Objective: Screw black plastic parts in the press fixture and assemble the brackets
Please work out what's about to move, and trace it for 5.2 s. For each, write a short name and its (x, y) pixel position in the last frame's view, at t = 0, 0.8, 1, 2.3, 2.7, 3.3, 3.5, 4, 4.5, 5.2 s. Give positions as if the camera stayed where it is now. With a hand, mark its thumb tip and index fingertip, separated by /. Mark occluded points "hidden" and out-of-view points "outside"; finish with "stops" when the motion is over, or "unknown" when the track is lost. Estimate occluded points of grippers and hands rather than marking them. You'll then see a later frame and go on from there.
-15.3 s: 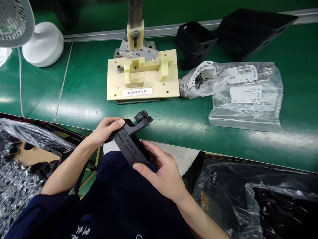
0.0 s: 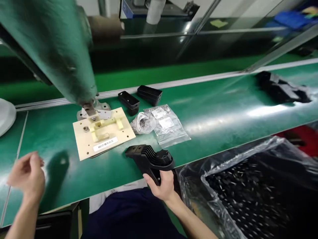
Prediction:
black plastic Bosch bracket with knob: (151, 161) (93, 180) (87, 183) (84, 179) (84, 174) (85, 174) (85, 176) (84, 176) (85, 180) (90, 185)
left hand: (39, 152)/(40, 152) (84, 180)/(85, 169) (74, 177)/(80, 172) (68, 174)/(76, 168) (60, 175)/(72, 164) (60, 172)/(72, 165) (63, 172)/(73, 169) (65, 175)/(68, 164) (78, 197)/(62, 170) (78, 210)/(66, 175)
right hand: (145, 170)/(148, 161) (97, 195)/(97, 184) (92, 188)/(91, 167) (93, 182)/(93, 157) unknown

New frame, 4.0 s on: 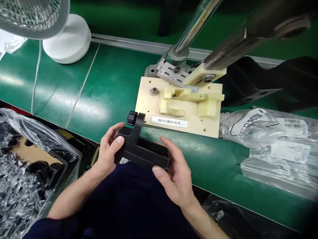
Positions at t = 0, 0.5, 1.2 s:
black plastic Bosch bracket with knob: (140, 149) (138, 151) (146, 164)
left hand: (124, 135)/(125, 124) (131, 166)/(125, 130) (129, 179)/(129, 138)
right hand: (154, 162)/(160, 134) (145, 161)/(148, 138) (150, 173)/(157, 152)

